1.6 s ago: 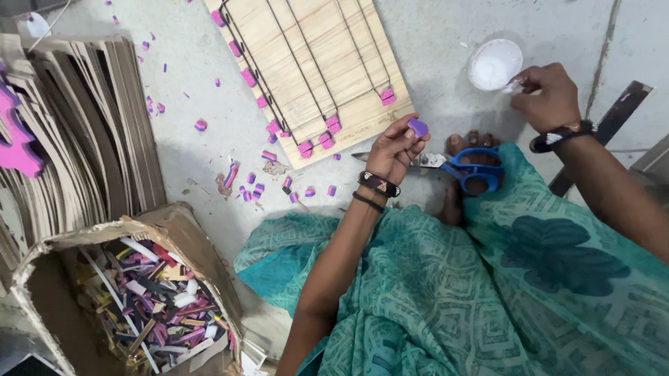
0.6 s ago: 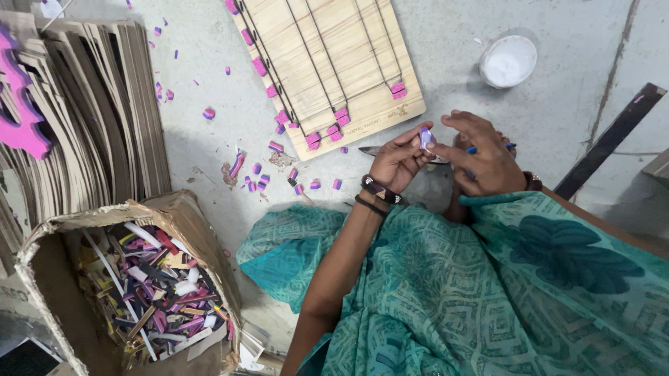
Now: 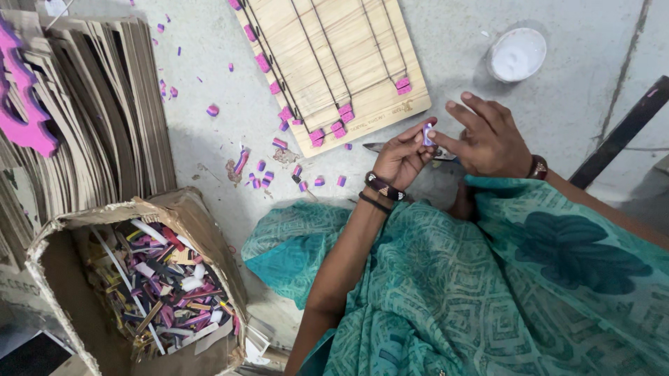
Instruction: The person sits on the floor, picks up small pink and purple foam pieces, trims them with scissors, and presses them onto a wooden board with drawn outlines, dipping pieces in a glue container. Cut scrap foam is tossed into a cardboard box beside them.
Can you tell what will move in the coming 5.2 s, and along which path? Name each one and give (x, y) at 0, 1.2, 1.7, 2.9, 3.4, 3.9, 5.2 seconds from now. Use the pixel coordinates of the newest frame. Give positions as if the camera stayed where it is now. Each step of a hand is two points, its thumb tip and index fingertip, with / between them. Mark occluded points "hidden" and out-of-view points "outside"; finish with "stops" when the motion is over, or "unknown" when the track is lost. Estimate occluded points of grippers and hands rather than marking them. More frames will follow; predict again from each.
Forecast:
small pink and purple foam block: (428, 135) (396, 53) (396, 61) (402, 64) (408, 58) stops
small pink and purple foam block: hidden hidden hidden hidden hidden (285, 162) (380, 158)
left hand: (419, 139)/(433, 120) (390, 68)/(401, 62) (382, 47)/(389, 39) (392, 58)/(397, 57) (276, 96)/(274, 89) (286, 172)/(285, 164) (375, 167)/(371, 155)
right hand: (464, 134)/(433, 133) (475, 166)/(458, 145) (478, 166)/(461, 143) (477, 165)/(460, 143) (482, 162)/(469, 129) (519, 148)/(502, 114) (410, 198)/(365, 161)

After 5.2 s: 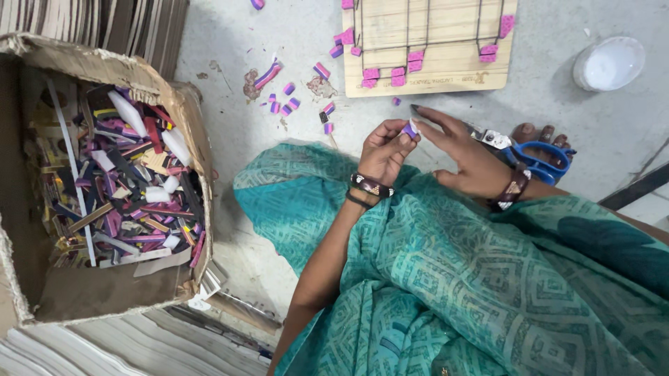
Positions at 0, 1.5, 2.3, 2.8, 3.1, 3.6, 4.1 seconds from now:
small pink and purple foam block: (411, 131) (484, 37) (489, 32) (493, 29) (490, 31) (488, 32) (494, 30)
left hand: (402, 138)/(402, 125) (450, 49)/(466, 34) (451, 43)/(459, 40) (453, 45)/(460, 41) (451, 43)/(461, 40) (453, 40)/(463, 35) (440, 73)/(455, 51)
right hand: (437, 176)/(414, 121) (495, 165)/(478, 140) (495, 168)/(482, 147) stops

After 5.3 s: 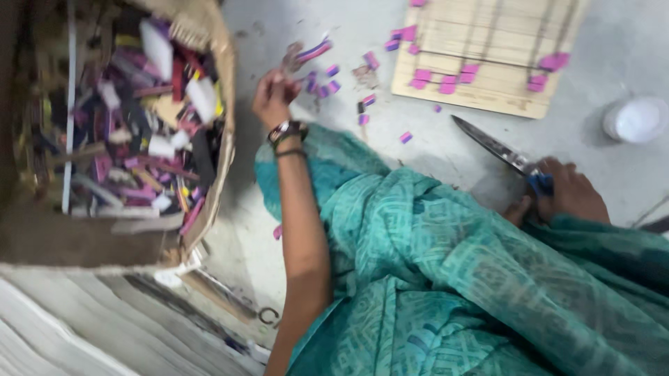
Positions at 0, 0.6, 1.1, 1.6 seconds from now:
left hand: (277, 75)/(278, 71) (302, 77)/(299, 74) (302, 84)/(301, 77) (310, 81)/(308, 79)
right hand: (542, 199)/(544, 162) (543, 217)/(556, 165) (545, 198)/(551, 156) (500, 193)/(478, 160)

